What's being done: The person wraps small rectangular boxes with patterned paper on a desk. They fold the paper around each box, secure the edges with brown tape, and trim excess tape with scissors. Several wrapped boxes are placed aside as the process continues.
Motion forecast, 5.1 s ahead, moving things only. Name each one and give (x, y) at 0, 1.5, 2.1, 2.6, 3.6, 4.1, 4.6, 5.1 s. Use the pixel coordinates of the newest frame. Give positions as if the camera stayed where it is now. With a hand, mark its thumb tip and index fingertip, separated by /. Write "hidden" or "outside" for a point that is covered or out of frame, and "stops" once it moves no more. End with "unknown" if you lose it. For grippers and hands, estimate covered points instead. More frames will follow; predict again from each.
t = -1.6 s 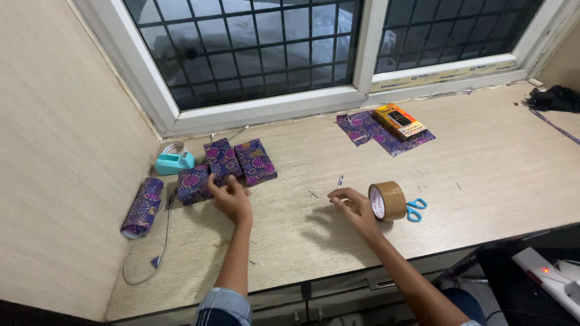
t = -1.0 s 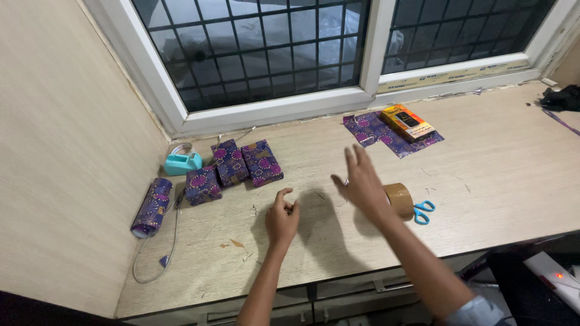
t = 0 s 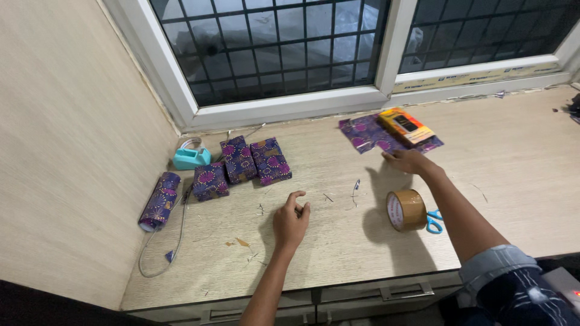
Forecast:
yellow-orange phone box: (406, 127) (361, 191) (361, 191) (361, 191) (361, 191) (361, 191) (369, 195) (400, 185)
purple patterned wrapping paper sheet: (388, 135) (335, 180) (333, 189) (332, 189) (336, 191) (336, 191) (337, 194) (341, 197)
brown tape roll: (406, 209) (406, 209) (406, 209) (404, 204) (443, 167) (451, 171) stops
left hand: (309, 205)/(304, 196) (324, 220)/(333, 216) (310, 211)/(308, 202) (334, 228)/(332, 212) (334, 228)/(332, 213) (333, 230)/(334, 215) (335, 231)/(335, 224) (337, 227)/(324, 221)
right hand: (382, 155)/(391, 157) (343, 248)/(332, 239) (331, 242)/(331, 221) (396, 215)/(409, 181) (456, 165)/(464, 167) (387, 193)/(390, 183) (353, 221)/(369, 184) (384, 205)/(401, 181)

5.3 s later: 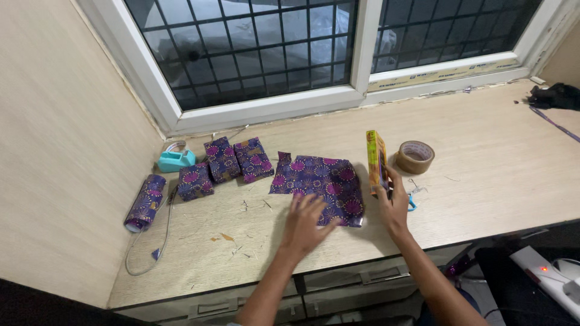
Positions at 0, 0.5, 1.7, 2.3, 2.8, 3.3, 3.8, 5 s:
yellow-orange phone box: (377, 164) (349, 181) (373, 162) (366, 166) (396, 159) (399, 159) (337, 187) (314, 182)
purple patterned wrapping paper sheet: (321, 188) (318, 188) (318, 193) (317, 191) (326, 191) (317, 175) (317, 190) (322, 181)
left hand: (340, 221)/(326, 204) (339, 218)/(327, 197) (258, 195)/(259, 180) (359, 227)/(335, 200) (350, 205)/(349, 207) (290, 189)/(287, 188) (293, 203)/(284, 199) (306, 207)/(297, 189)
right hand: (376, 186)/(385, 167) (347, 208)/(353, 182) (377, 183)/(382, 170) (364, 193)/(376, 171) (386, 184)/(404, 168) (387, 187)/(407, 170) (327, 210)/(348, 186) (312, 211)/(323, 183)

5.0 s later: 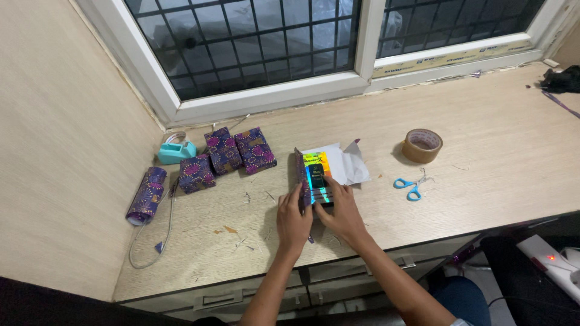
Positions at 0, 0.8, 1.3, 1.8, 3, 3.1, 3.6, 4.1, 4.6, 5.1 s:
yellow-orange phone box: (317, 177) (316, 179) (318, 177) (318, 176) (324, 180) (326, 181) (319, 192) (319, 194) (330, 185) (326, 184)
purple patterned wrapping paper sheet: (325, 175) (324, 177) (325, 177) (324, 176) (328, 187) (328, 187) (322, 185) (322, 185) (331, 192) (336, 190)
left hand: (309, 201)/(300, 183) (311, 204)/(305, 183) (309, 205)/(308, 187) (328, 203)/(311, 192) (318, 208)/(309, 191) (319, 210)/(309, 192) (325, 221)/(310, 201) (319, 216)/(311, 201) (325, 209)/(313, 194) (319, 206)/(307, 184)
right hand: (316, 206)/(326, 177) (323, 209)/(334, 170) (322, 208)/(334, 172) (329, 205)/(333, 173) (359, 187)/(353, 179) (356, 183)/(353, 176) (336, 171)/(327, 161) (334, 170)/(323, 161) (361, 191)/(351, 180) (370, 203)/(360, 193)

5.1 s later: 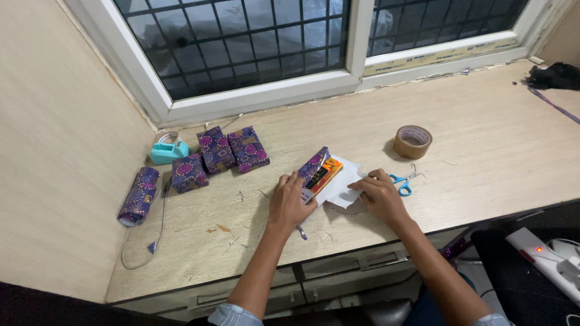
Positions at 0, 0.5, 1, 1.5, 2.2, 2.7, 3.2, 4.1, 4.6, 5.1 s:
yellow-orange phone box: (320, 177) (320, 171) (317, 165) (315, 166) (322, 169) hidden hidden (317, 201) stops
purple patterned wrapping paper sheet: (330, 183) (331, 180) (330, 179) (329, 178) (325, 180) (336, 195) (338, 196) (336, 189) stops
left hand: (313, 199)/(300, 177) (312, 195)/(307, 165) (312, 191)/(307, 167) (308, 190)/(304, 168) (314, 191)/(313, 183) (318, 218)/(317, 205) (318, 220)/(319, 206) (312, 223)/(306, 216) (308, 220)/(302, 218) (319, 213)/(305, 208)
right hand: (363, 195)/(353, 186) (360, 195)/(352, 188) (362, 194)/(354, 189) (361, 193)/(354, 189) (345, 164)/(335, 151) (341, 171)/(324, 162) (343, 174)/(328, 168) (337, 201)/(337, 189) stops

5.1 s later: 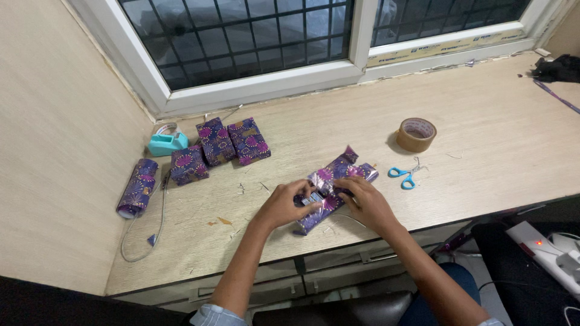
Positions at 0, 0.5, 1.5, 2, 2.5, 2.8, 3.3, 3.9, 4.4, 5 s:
yellow-orange phone box: (314, 197) (317, 204) (318, 210) (317, 212) (326, 207) (331, 204) (321, 199) (319, 201) (322, 200) (322, 195)
purple patterned wrapping paper sheet: (333, 185) (331, 190) (329, 194) (328, 195) (333, 187) (332, 186) (318, 182) stops
left hand: (319, 207)/(305, 202) (322, 183)/(306, 164) (318, 186)/(314, 180) (314, 187)/(309, 177) (318, 180)/(316, 174) (318, 176)/(314, 169) (305, 178)/(294, 168) (302, 184)/(293, 174) (306, 182)/(303, 172) (307, 182)/(303, 174)
right hand: (340, 195)/(337, 182) (344, 192)/(336, 184) (347, 189)/(353, 173) (345, 191)/(352, 173) (352, 181)/(363, 160) (355, 174)/(365, 158) (330, 199)/(332, 181) (330, 199)/(330, 184) (331, 221)/(327, 193) (332, 211)/(328, 197)

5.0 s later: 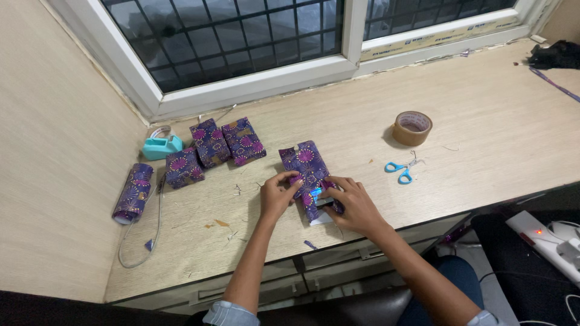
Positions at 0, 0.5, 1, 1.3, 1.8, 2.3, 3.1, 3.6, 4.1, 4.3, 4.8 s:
yellow-orange phone box: (317, 195) (317, 193) (316, 193) (317, 193) (317, 193) (317, 195) (305, 201) hidden hidden hidden hidden
purple patterned wrapping paper sheet: (309, 181) (309, 179) (309, 179) (309, 179) (310, 179) (310, 180) (314, 188) (295, 167) (290, 174) (289, 172) (296, 169)
left hand: (301, 182)/(297, 174) (301, 180)/(298, 173) (297, 180)/(294, 170) (297, 179)/(299, 173) (297, 179)/(298, 172) (297, 181)/(284, 167) (303, 176)/(300, 169) (298, 175)/(314, 164) (293, 186)/(303, 177) (289, 182)/(300, 173) (296, 179)/(305, 170)
right hand: (328, 211)/(323, 197) (326, 210)/(322, 197) (325, 209)/(322, 197) (322, 213)/(323, 191) (350, 186)/(346, 181) (334, 199)/(329, 184) (334, 209)/(331, 175) (341, 193)/(348, 165) (324, 189)/(334, 173) (327, 179)/(332, 164) (328, 173)/(335, 153)

